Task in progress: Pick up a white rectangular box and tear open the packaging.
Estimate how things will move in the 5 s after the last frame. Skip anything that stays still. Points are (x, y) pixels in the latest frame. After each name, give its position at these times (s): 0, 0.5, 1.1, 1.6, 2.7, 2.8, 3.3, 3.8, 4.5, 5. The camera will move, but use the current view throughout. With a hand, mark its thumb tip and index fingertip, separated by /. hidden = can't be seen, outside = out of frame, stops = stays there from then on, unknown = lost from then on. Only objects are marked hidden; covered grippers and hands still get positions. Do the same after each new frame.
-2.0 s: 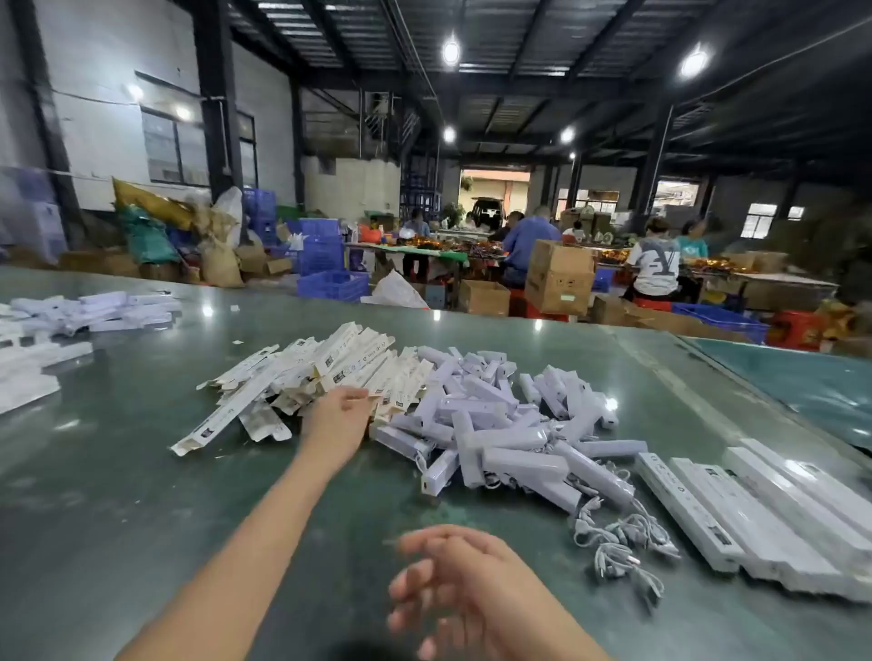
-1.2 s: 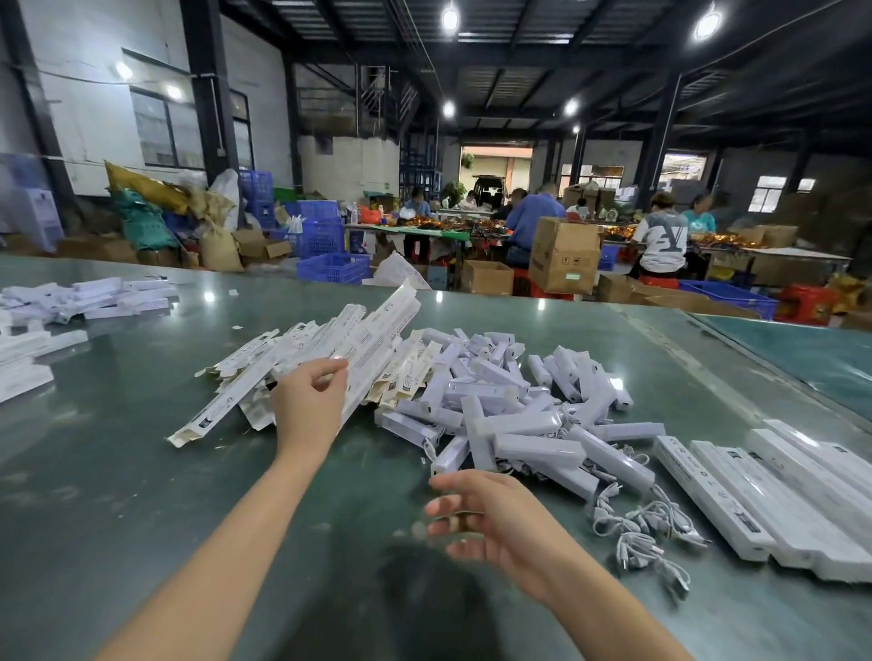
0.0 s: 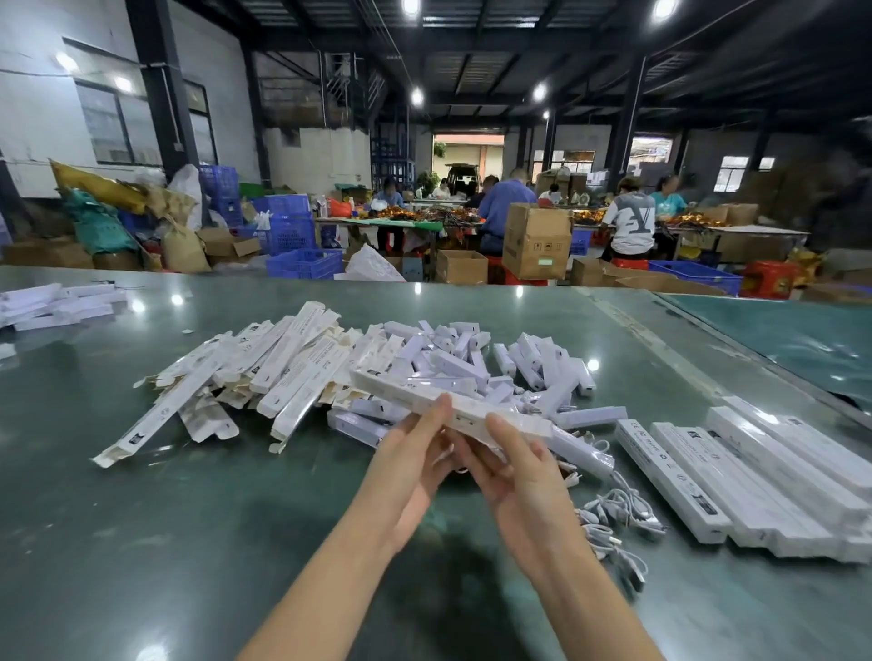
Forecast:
long white printed carton: (452, 408) (396, 426) (400, 407) (391, 399) (398, 403) (403, 407) (434, 418) (428, 423) (377, 416) (358, 414)
white plastic light bar: (579, 451) (579, 451) (579, 451) (579, 451) (579, 451) (579, 451) (579, 451) (579, 451) (557, 436) (487, 391)
left hand: (448, 398)/(464, 403) (407, 410)/(420, 419) (412, 412)/(429, 405) (422, 423)/(427, 398) (424, 428)/(434, 407) (425, 428)/(437, 408) (379, 437)/(392, 383) (422, 407)/(439, 447) (397, 414)/(402, 424) (382, 408)/(393, 422)
right hand: (488, 417)/(473, 405) (424, 482)/(432, 426) (446, 455)/(462, 442) (457, 456)/(456, 458) (468, 452)/(456, 445) (465, 453)/(456, 449) (449, 450)/(502, 365) (456, 458)/(465, 418) (564, 450)/(554, 459) (528, 410)/(523, 401)

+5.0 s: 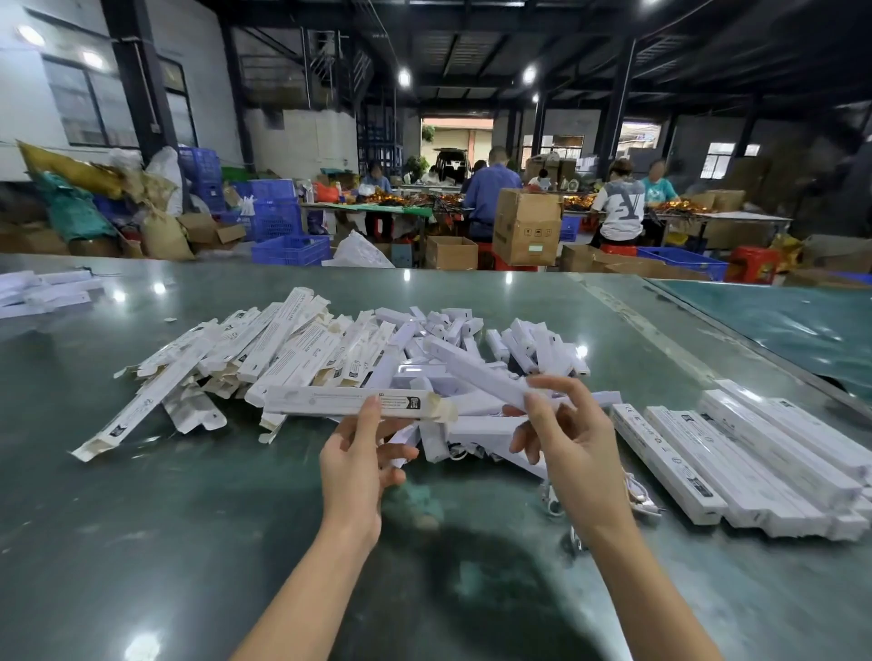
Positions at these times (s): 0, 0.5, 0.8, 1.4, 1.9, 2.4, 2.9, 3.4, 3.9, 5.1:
long white printed carton: (352, 402) (347, 397) (369, 396) (397, 407) (412, 412) (384, 406) (396, 403) (380, 405) (391, 410) (371, 401)
white plastic light bar: (486, 377) (476, 423) (488, 415) (496, 407) hidden hidden hidden hidden hidden hidden
coiled white USB cable: (552, 499) (552, 499) (552, 499) hidden hidden (555, 489) (459, 440) (437, 438) (440, 440) (429, 413)
left hand: (376, 396)/(388, 410) (369, 392)/(386, 402) (390, 397)/(409, 411) (421, 406)/(437, 409) (438, 413)/(452, 415) (409, 405)/(421, 408) (407, 401)/(432, 410) (381, 394)/(414, 413) (394, 397)/(431, 414) (366, 390)/(392, 399)
right hand: (527, 396)/(521, 387) (507, 420)/(498, 423) (518, 408)/(507, 408) (479, 414)/(503, 414) (496, 405)/(465, 426) (538, 495)/(552, 497) (463, 440)/(470, 439) (454, 439)/(449, 441) (453, 444)/(454, 434) (447, 426)/(451, 442)

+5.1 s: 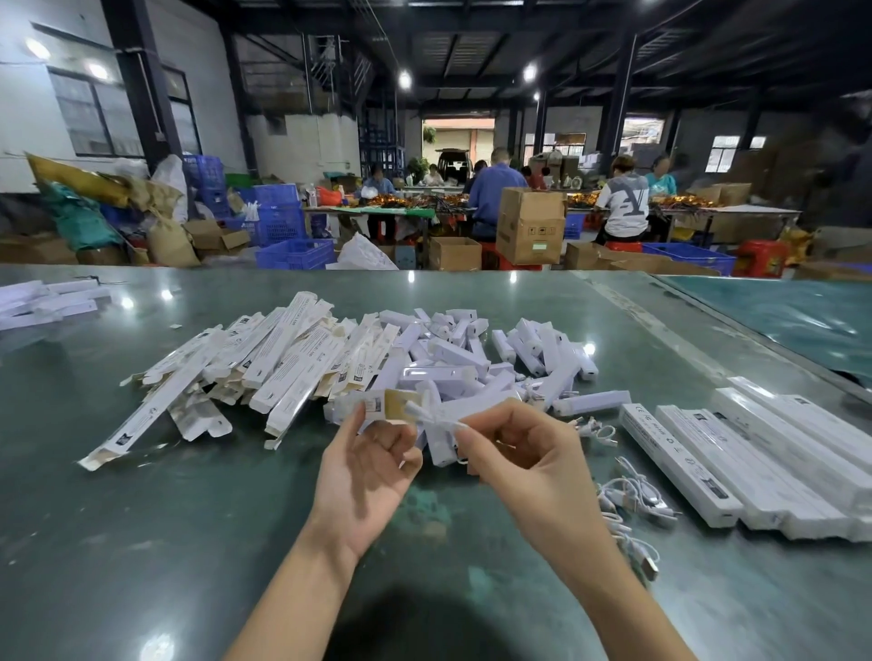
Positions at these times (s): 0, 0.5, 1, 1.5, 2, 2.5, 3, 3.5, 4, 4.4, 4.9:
long white printed carton: (375, 406) (393, 410) (411, 416) (403, 419) (405, 422) (403, 424) (404, 417) (408, 420) (408, 416) (415, 411) (440, 434)
coiled white USB cable: (433, 420) (457, 433) hidden hidden hidden hidden hidden hidden hidden hidden hidden
left hand: (370, 395)/(396, 404) (403, 406)/(435, 412) (431, 415)/(456, 415) (427, 415)/(458, 414) (426, 414)/(462, 418) (429, 419)/(452, 412) (425, 417)/(447, 409) (425, 421)/(450, 410) (421, 422)/(442, 406) (406, 404)/(437, 399) (435, 431)/(447, 409)
right hand: (452, 431)/(457, 448) (463, 442)/(465, 457) (478, 436)/(470, 438) (468, 436)/(462, 422) (477, 434)/(476, 426) (486, 436)/(476, 425) (482, 430)/(480, 410) (483, 428)/(482, 408) (473, 437)/(480, 420) (466, 438)/(471, 413) (457, 448)/(462, 438)

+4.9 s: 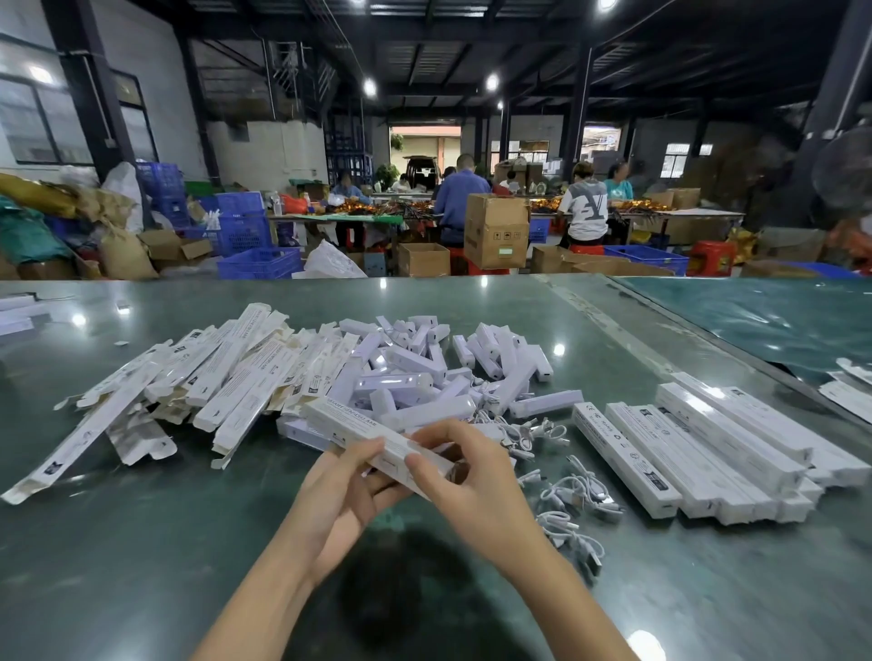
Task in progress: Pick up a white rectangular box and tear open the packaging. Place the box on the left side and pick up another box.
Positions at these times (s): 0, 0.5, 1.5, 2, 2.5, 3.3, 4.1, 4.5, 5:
long white printed carton: (379, 444) (371, 446) (128, 581) stops
long white printed carton: (226, 353) (226, 353) (226, 353) (232, 364) (422, 384) (407, 389) (360, 412) (354, 409) (365, 408)
left hand: (385, 441)/(400, 417) (375, 431)/(372, 406) (213, 402)/(193, 423) (212, 397)/(211, 396) (337, 446)/(358, 446) (414, 399)/(422, 387) (376, 420)/(389, 400) (370, 418)/(383, 401) (379, 420)/(391, 404)
right hand: (404, 457)/(408, 447) (410, 496)/(403, 447) (412, 471)/(407, 462) (401, 474)/(395, 464) (413, 429)/(423, 401) (439, 425)/(437, 400) (440, 431)/(442, 417) (433, 442)/(426, 426) (435, 464)/(434, 438)

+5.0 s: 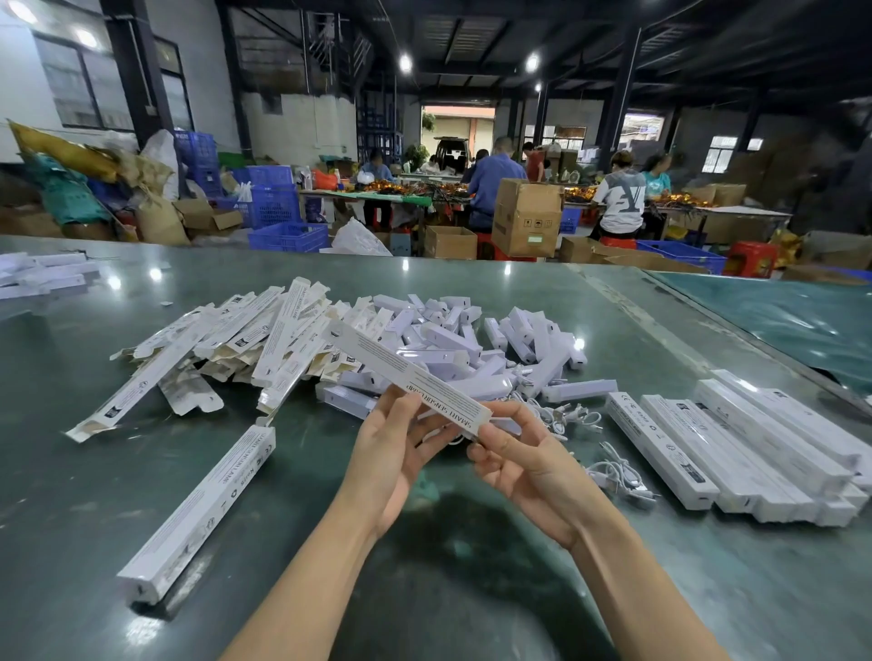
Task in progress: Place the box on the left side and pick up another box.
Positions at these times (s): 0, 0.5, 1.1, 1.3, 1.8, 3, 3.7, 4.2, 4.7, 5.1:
long white printed carton: (409, 377) (417, 374) (424, 396) (390, 385) (354, 386) (343, 372) (359, 379) (399, 389) (401, 390) (378, 390)
white plastic light bar: hidden hidden hidden hidden (481, 424) (468, 404) (508, 392) (486, 397) hidden hidden
coiled white USB cable: hidden hidden hidden hidden hidden hidden (607, 478) (607, 478) (607, 478) (558, 467)
left hand: (422, 390)/(433, 376) (389, 390)/(396, 345) (446, 386)/(461, 426) (409, 384)/(427, 404) (379, 383)/(396, 400) (369, 370)/(395, 387) (403, 382)/(411, 395) (431, 389)/(442, 387) (438, 394)/(448, 397) (412, 387)/(421, 393)
right hand: (476, 435)/(475, 411) (446, 437)/(480, 355) (449, 436)/(457, 390) (469, 409)/(479, 389) (506, 438)/(511, 399) (495, 413)/(486, 402) (526, 380)/(550, 378) (490, 389)/(478, 389) (501, 382)/(471, 405) (553, 450)/(551, 434)

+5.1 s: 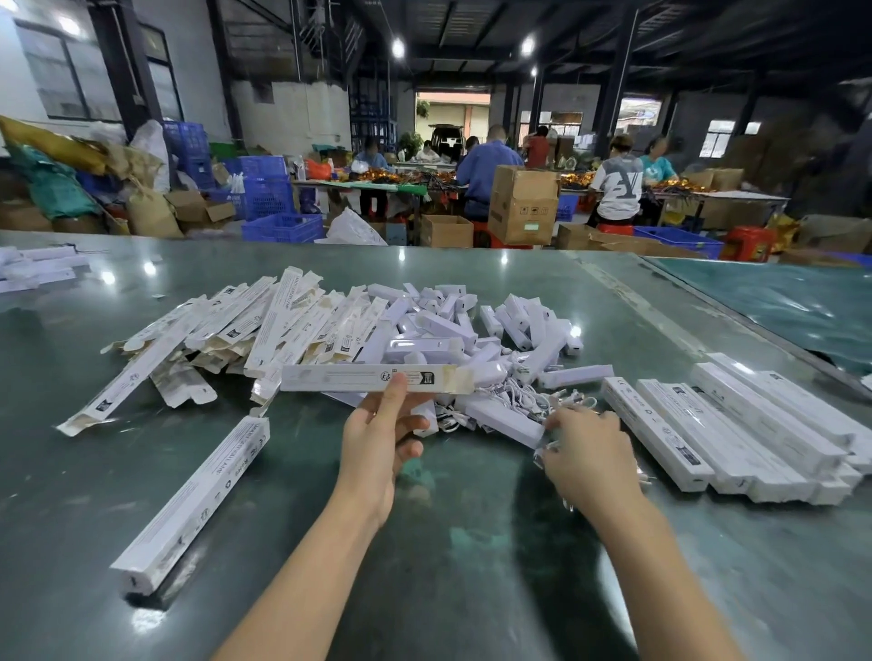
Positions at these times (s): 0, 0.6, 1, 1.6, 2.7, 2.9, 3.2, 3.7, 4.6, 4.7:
long white printed carton: (372, 379) (364, 361) (352, 369) (369, 368) (397, 379) (399, 379) (396, 378) (401, 377) stops
coiled white USB cable: (553, 452) (487, 391) (459, 387) (449, 404) hidden hidden hidden hidden hidden hidden
left hand: (405, 375)/(415, 381) (359, 355)/(392, 373) (356, 356)/(381, 374) (392, 369)/(408, 387) (431, 380)/(453, 392) (431, 379)/(452, 390) (430, 379)/(453, 389) (433, 378)/(459, 388) (435, 382)/(447, 389) (434, 383)/(446, 391)
right hand: (549, 435)/(547, 420) (500, 390)/(498, 387) (476, 390)/(470, 379) (465, 403)/(464, 399) (466, 401)/(454, 386) (461, 402)/(488, 390) (457, 403)/(467, 407) (463, 401)/(476, 397) (475, 394)/(466, 386) (475, 396)/(468, 390)

